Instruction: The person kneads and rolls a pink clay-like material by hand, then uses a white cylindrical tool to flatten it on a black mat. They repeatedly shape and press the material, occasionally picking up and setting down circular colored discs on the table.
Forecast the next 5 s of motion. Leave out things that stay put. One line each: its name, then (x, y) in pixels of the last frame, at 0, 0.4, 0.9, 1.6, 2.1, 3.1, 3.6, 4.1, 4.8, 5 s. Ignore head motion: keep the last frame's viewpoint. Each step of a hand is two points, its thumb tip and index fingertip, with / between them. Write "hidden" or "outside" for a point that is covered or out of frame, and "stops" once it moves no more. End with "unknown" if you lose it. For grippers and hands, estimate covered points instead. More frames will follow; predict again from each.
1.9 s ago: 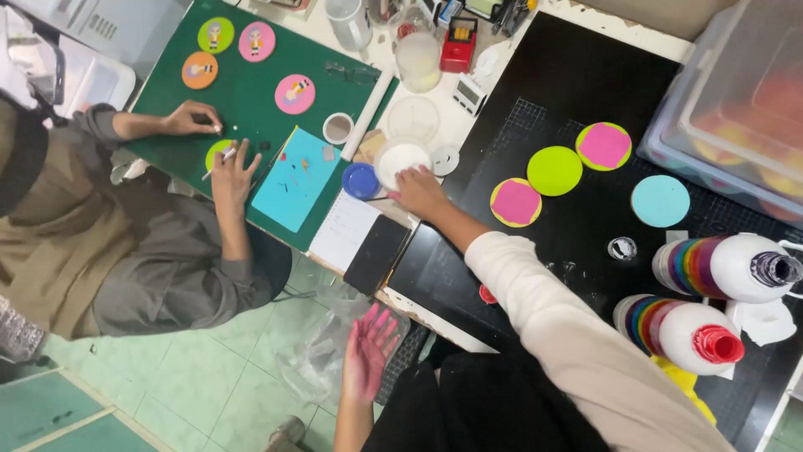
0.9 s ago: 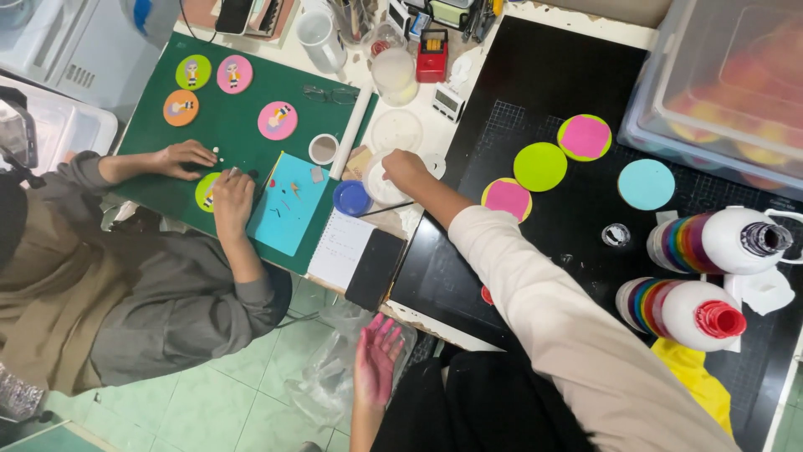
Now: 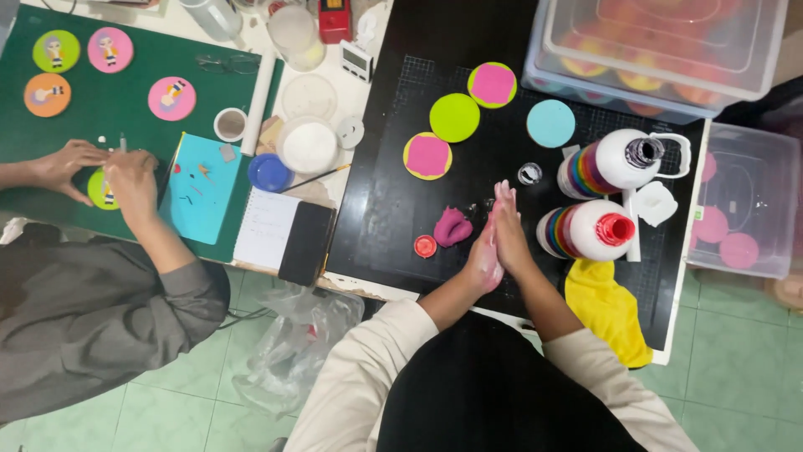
pink clay lump: (452, 227) (452, 227) (452, 227) (469, 224) (484, 255) (506, 257) (506, 249) (592, 294) (645, 281) (703, 238)
left hand: (493, 209)/(506, 198) (472, 211)/(493, 202) (450, 225)/(464, 210) (462, 242)/(437, 217) (474, 242)/(467, 229) (493, 252)/(496, 257) (470, 236)/(491, 220) (561, 292)/(562, 292) (652, 341)/(621, 252) (609, 300)/(566, 205)
right hand: (471, 217)/(471, 191) (472, 208)/(464, 191) (466, 186)/(449, 178) (461, 205)/(462, 213) (478, 260)/(484, 233) (483, 252)/(494, 227) (475, 306)/(488, 248) (633, 251)/(597, 267) (646, 286)/(646, 262) (700, 229)/(698, 210)

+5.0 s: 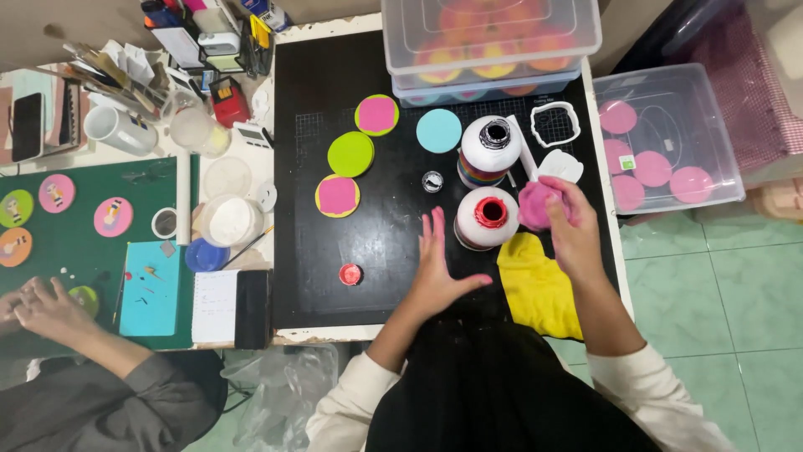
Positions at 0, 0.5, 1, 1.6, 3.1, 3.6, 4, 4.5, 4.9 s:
pink clay lump: (540, 205) (486, 211) (527, 185) (520, 225) (542, 249) (422, 277) (406, 294) (355, 272) (377, 295)
left hand: (492, 287)/(433, 210) (499, 256)/(468, 185) (502, 247)/(469, 188) (490, 265)/(465, 198) (479, 287)/(446, 206) (438, 302)/(415, 252) (404, 304)/(396, 290) (367, 278)/(350, 253) (386, 297)/(384, 297)
right hand: (551, 194)/(546, 177) (466, 213)/(467, 192) (547, 161)/(525, 159) (526, 230)/(533, 204) (579, 232)/(541, 217) (442, 288)/(427, 251) (418, 279)/(415, 273) (362, 333)/(361, 278) (387, 263)/(382, 287)

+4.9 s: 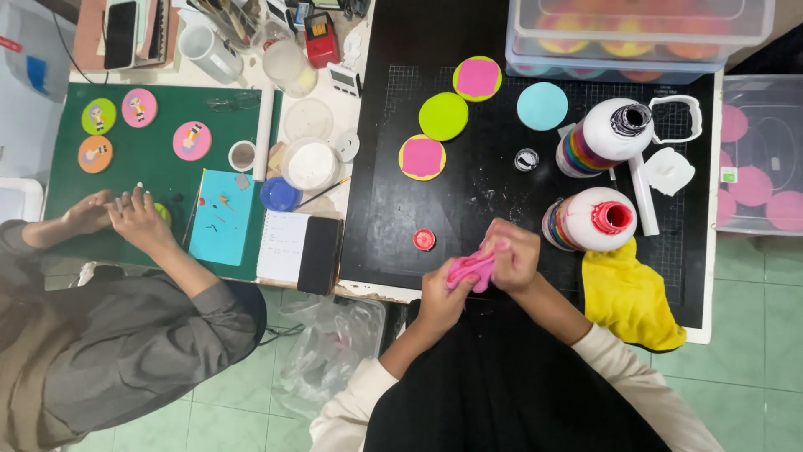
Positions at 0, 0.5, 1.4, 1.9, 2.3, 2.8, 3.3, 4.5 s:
pink clay lump: (474, 267) (450, 238) (440, 232) (474, 258) (444, 221) (477, 261) (452, 225) (455, 237)
left hand: (481, 272)/(475, 271) (430, 237)/(442, 221) (442, 234)/(445, 218) (464, 272)/(471, 264) (449, 226)/(438, 198) (476, 269)/(477, 262) (448, 229)/(458, 211) (439, 233)/(449, 224)
right hand: (500, 238)/(481, 260) (469, 284)/(467, 226) (447, 310)/(436, 252) (493, 191)/(482, 229) (453, 303)/(469, 235) (475, 200)/(484, 234) (462, 267)/(456, 237) (462, 259)/(470, 216)

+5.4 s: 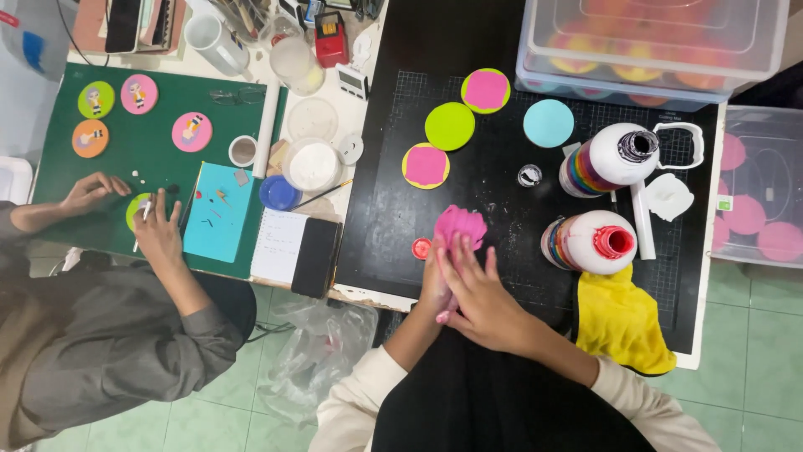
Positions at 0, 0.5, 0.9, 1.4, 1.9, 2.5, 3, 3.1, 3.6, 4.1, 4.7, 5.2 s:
pink clay lump: (459, 230) (488, 267) (445, 227) (467, 268) (431, 240) (461, 261) (451, 226) (453, 223) (455, 253) (453, 270) (490, 256) (438, 252)
left hand: (442, 231)/(455, 229) (489, 283)/(482, 273) (429, 248)/(445, 219) (468, 281)/(463, 268) (425, 257)/(421, 227) (466, 263)/(464, 244) (440, 239)/(434, 205) (438, 222)/(437, 192) (405, 213)/(419, 180) (397, 249)/(396, 180) (471, 296)/(466, 216) (404, 219)/(393, 199)
right hand: (433, 312)/(436, 249) (495, 209)/(495, 238) (442, 307)/(447, 226) (446, 267)/(457, 259) (434, 307)/(453, 216) (464, 234)/(470, 244) (424, 314)/(438, 239) (414, 319)/(425, 249) (467, 245)/(457, 212) (467, 296)/(441, 236) (549, 203)/(535, 141) (421, 268)/(434, 225)

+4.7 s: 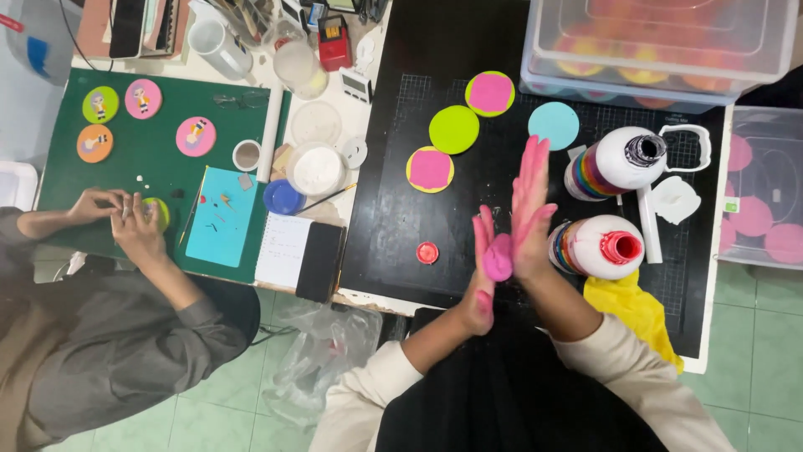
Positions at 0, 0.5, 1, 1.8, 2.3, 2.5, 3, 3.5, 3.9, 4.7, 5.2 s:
pink clay lump: (498, 257) (444, 253) (468, 234) (458, 248) (465, 253) (466, 254) (440, 237) (468, 262) (453, 239) (472, 238) (442, 227)
left hand: (479, 298)/(474, 217) (410, 220)/(399, 200) (456, 262)/(442, 230) (431, 280)/(448, 251) (456, 273)/(454, 260) (455, 283)/(450, 276) (429, 234)/(445, 218) (466, 274)/(467, 269) (433, 259)/(450, 234) (461, 279)/(456, 242) (430, 237)/(427, 202)
right hand: (558, 205)/(543, 142) (427, 269)/(440, 226) (490, 225)/(510, 174) (451, 279)/(468, 217) (441, 284)/(488, 205) (472, 233)/(479, 207) (439, 292)/(421, 250) (464, 216)/(478, 239) (474, 261)/(462, 193) (519, 180)/(483, 181) (487, 230)/(486, 195)

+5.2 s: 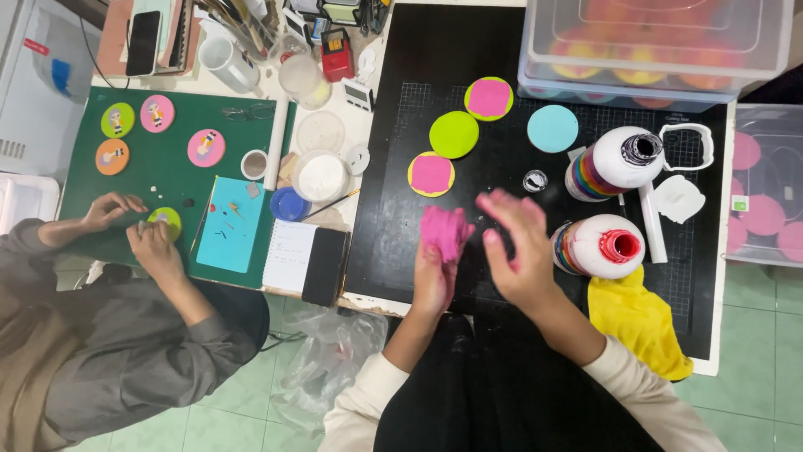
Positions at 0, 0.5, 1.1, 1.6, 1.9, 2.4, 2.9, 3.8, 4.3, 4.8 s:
pink clay lump: (443, 232) (450, 279) (496, 272) (474, 246) (470, 249) (486, 285) (470, 297) (496, 246) (451, 254) (461, 243)
left hand: (431, 242)/(428, 208) (414, 257)/(424, 191) (493, 329)/(468, 212) (458, 234)/(428, 197) (437, 235)/(468, 205) (427, 238)/(468, 195) (398, 257)/(412, 201) (472, 283)/(474, 204) (400, 227)/(396, 167) (449, 226)/(447, 201)
right hand: (486, 234)/(484, 200) (459, 321)/(432, 252) (502, 325)/(485, 231) (456, 272)/(441, 233) (467, 259)/(446, 220) (509, 229)/(480, 184) (501, 306)/(457, 227) (552, 175)/(535, 137) (468, 255)/(462, 199) (502, 200)/(497, 172)

